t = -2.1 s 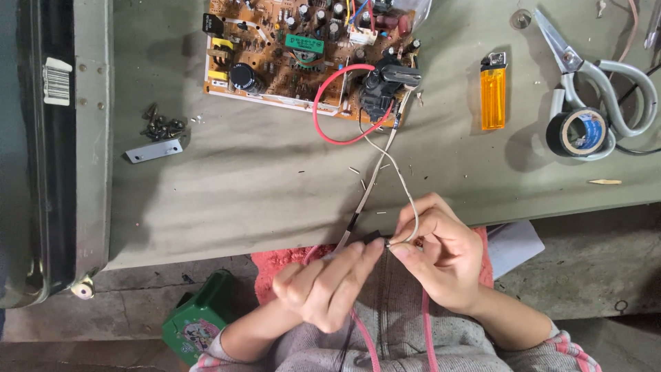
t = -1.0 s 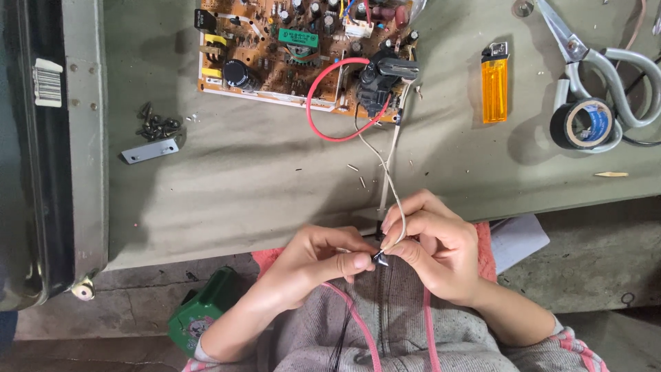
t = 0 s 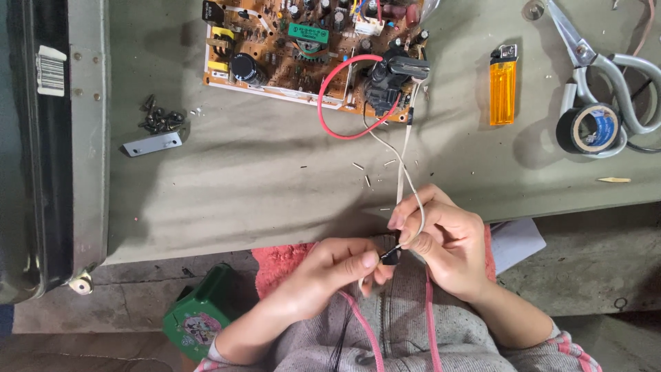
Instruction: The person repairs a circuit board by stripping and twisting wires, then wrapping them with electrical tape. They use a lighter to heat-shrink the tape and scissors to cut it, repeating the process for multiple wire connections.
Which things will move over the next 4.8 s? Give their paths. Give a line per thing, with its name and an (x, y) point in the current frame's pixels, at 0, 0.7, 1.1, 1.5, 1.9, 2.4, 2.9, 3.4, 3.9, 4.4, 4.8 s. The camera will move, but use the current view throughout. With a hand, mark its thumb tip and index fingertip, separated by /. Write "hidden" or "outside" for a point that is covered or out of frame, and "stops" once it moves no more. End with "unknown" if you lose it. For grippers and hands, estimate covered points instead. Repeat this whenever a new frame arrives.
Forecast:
left hand: (374, 259)/(385, 275) (374, 263)/(383, 254) (383, 253)/(379, 258) (386, 252)/(378, 257) (379, 252)/(370, 253) (372, 246)/(364, 253) (379, 245)/(386, 260) (372, 243)/(378, 254) (386, 263)/(374, 262) (374, 262)/(378, 252) (375, 248)/(376, 247)

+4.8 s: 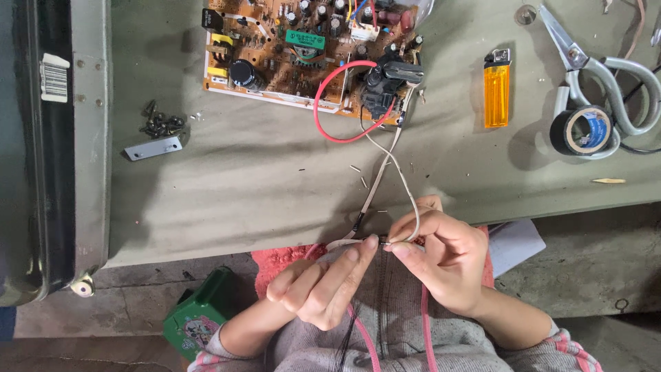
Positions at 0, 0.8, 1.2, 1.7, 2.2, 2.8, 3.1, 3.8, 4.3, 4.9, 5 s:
white wire with black taped splices: (399, 241) (394, 251) (400, 249) (393, 249) (408, 248) (410, 248) (409, 249) (391, 235) (390, 238) (404, 242) (405, 246)
left hand: (370, 250)/(371, 249) (374, 267)/(380, 258) (377, 268)/(391, 274) (387, 270)/(387, 265) (390, 273)/(394, 262) (388, 269)/(383, 266) (388, 273)/(376, 272) (355, 261)/(353, 272) (364, 249)/(356, 268) (373, 261)/(379, 272) (376, 273)/(376, 274)
right hand: (395, 246)/(399, 243) (394, 249)/(390, 250) (402, 238)/(403, 248) (406, 247)/(385, 244) (415, 240)/(407, 247) (407, 257)/(397, 257) (411, 258)/(406, 257) (396, 245)/(380, 228) (385, 241)/(378, 241) (398, 254)/(389, 248) (398, 259)/(388, 253)

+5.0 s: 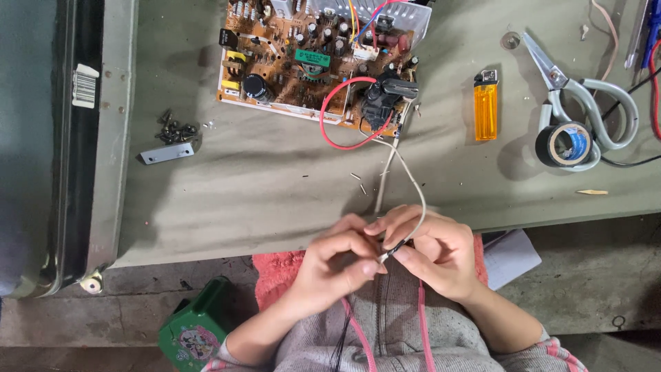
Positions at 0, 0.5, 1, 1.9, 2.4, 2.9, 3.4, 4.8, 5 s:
orange lighter: (485, 105) (485, 105) (485, 105) (485, 105) (493, 97) (422, 258) (422, 240) (454, 230) (457, 211)
white wire with black taped splices: (403, 242) (404, 246) (404, 242) (403, 262) (340, 193) (374, 223) (412, 246) (422, 257) (429, 258)
left hand: (376, 266)/(376, 269) (384, 270)/(373, 270) (384, 264)/(376, 270) (379, 301)/(384, 289) (301, 238)/(296, 224) (341, 262)/(331, 256) (375, 281)/(362, 275) (386, 295)/(372, 290) (398, 305)/(391, 306)
right hand: (397, 252)/(387, 248) (415, 248)/(396, 254) (394, 254)/(397, 253) (460, 245)/(445, 261) (503, 131)/(502, 114) (463, 274)/(428, 310) (437, 248)/(430, 286) (481, 268)/(428, 259) (433, 241)/(439, 244)

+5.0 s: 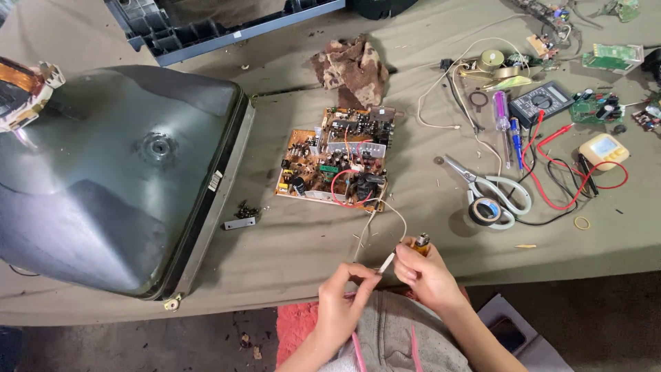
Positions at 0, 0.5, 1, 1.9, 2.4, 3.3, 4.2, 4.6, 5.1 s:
orange lighter: (420, 247) (424, 246) (417, 249) (401, 264) (400, 263) (423, 246) (403, 268) (400, 263) (422, 246)
left hand: (376, 277)/(372, 277) (372, 279)/(375, 279) (373, 274)/(369, 278) (370, 274)/(360, 271) (374, 274)/(364, 271) (377, 279)/(369, 275) (369, 273)/(359, 268) (372, 275)/(361, 268) (374, 276)/(364, 269)
right hand: (398, 250)/(402, 253) (397, 248)/(411, 255) (391, 255)/(400, 260) (401, 245)/(391, 276) (401, 246)/(388, 265) (400, 247)/(398, 247) (400, 251)/(395, 276) (401, 248)/(390, 262) (407, 245)/(394, 248)

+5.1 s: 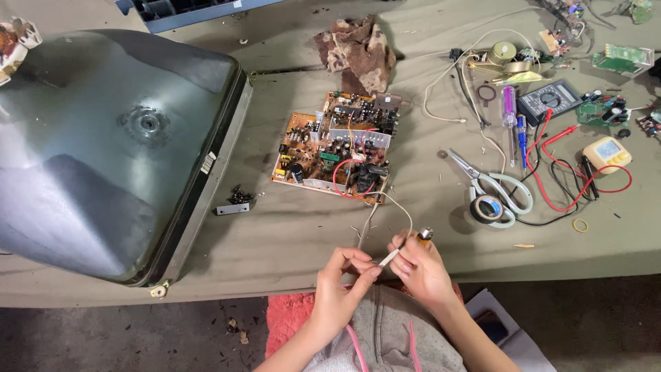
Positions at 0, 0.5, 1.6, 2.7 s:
orange lighter: (423, 241) (413, 241) (411, 256) (403, 255)
white wire with black taped splices: (398, 250) (397, 248) (387, 255) (378, 252)
left hand: (377, 270)/(367, 262) (376, 271)/(366, 264) (376, 265)/(381, 272) (371, 266)/(376, 277)
right hand: (410, 239)/(397, 242) (408, 248)/(396, 245) (384, 251)/(400, 266) (380, 254)/(383, 260)

